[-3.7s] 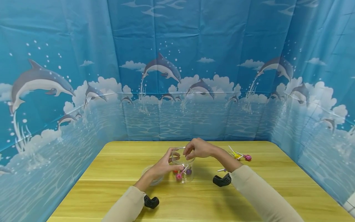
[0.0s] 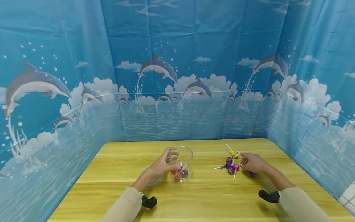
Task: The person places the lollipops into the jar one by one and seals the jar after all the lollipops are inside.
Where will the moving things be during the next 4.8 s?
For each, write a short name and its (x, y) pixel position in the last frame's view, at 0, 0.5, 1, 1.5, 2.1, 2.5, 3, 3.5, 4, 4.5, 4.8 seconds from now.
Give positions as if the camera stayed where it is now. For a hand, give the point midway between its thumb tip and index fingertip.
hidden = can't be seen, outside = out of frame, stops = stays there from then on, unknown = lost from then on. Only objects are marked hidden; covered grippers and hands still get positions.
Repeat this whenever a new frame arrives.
purple lollipop: (252, 174) (249, 168) (240, 163) (232, 157) (216, 150) (201, 146) (185, 149) (180, 154) (182, 160) (187, 166) (187, 166)
right hand: (247, 167) (250, 160) (245, 156) (241, 150) (227, 144) (213, 141) (196, 142) (190, 149) (188, 154) stops

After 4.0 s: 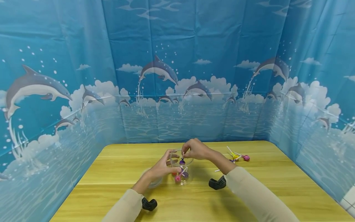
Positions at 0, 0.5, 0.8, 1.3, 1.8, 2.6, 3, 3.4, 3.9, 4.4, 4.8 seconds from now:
purple lollipop: (182, 162) (188, 168) stops
pink lollipop: (237, 171) (237, 171) (237, 171) (237, 171) (237, 171) (237, 171) (237, 171) (236, 175) stops
right hand: (188, 157) (188, 156) (189, 155) (199, 149) (215, 149) (231, 155) (238, 164) (241, 176) (239, 179) (238, 180) (238, 174)

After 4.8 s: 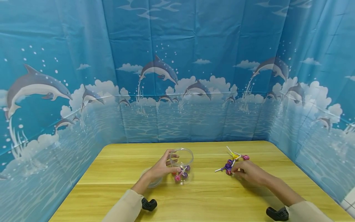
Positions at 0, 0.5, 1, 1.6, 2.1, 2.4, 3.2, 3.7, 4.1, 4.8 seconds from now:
pink lollipop: (236, 176) (239, 175) (229, 167) (222, 162) (214, 155) (210, 152) (187, 148) (179, 154) (179, 158) hidden
right hand: (238, 174) (242, 165) (238, 159) (233, 154) (225, 148) (220, 144) (197, 141) (188, 146) (185, 150) (184, 150)

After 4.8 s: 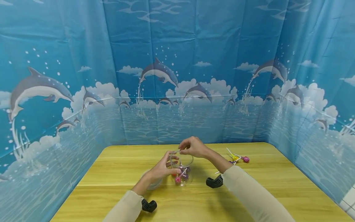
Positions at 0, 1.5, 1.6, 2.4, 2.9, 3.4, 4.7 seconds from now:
right hand: (184, 151) (218, 140) (221, 140) (236, 150) (238, 160) (239, 166) (241, 167)

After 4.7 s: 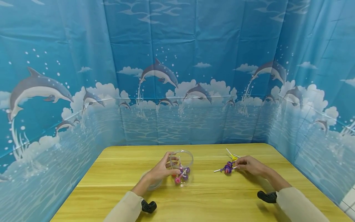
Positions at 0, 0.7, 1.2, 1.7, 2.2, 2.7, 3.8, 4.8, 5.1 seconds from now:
purple and red lollipop: (228, 170) (225, 160) (220, 154) (207, 150) (197, 149) (185, 153) (178, 168) (181, 170) (181, 170)
right hand: (241, 167) (238, 157) (233, 150) (220, 145) (209, 143) (196, 145) (186, 160) (194, 153) (200, 151)

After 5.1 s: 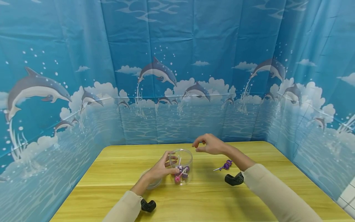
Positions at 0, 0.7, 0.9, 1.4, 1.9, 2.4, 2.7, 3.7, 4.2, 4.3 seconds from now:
magenta lollipop: (244, 158) (244, 158) (244, 158) (244, 158) (244, 158) (238, 154) (237, 154) (246, 154) (235, 150) (234, 149)
right hand: (199, 149) (221, 146) (228, 146) (240, 148) (243, 147) (242, 152) (242, 154) (246, 145) (240, 143) (240, 143)

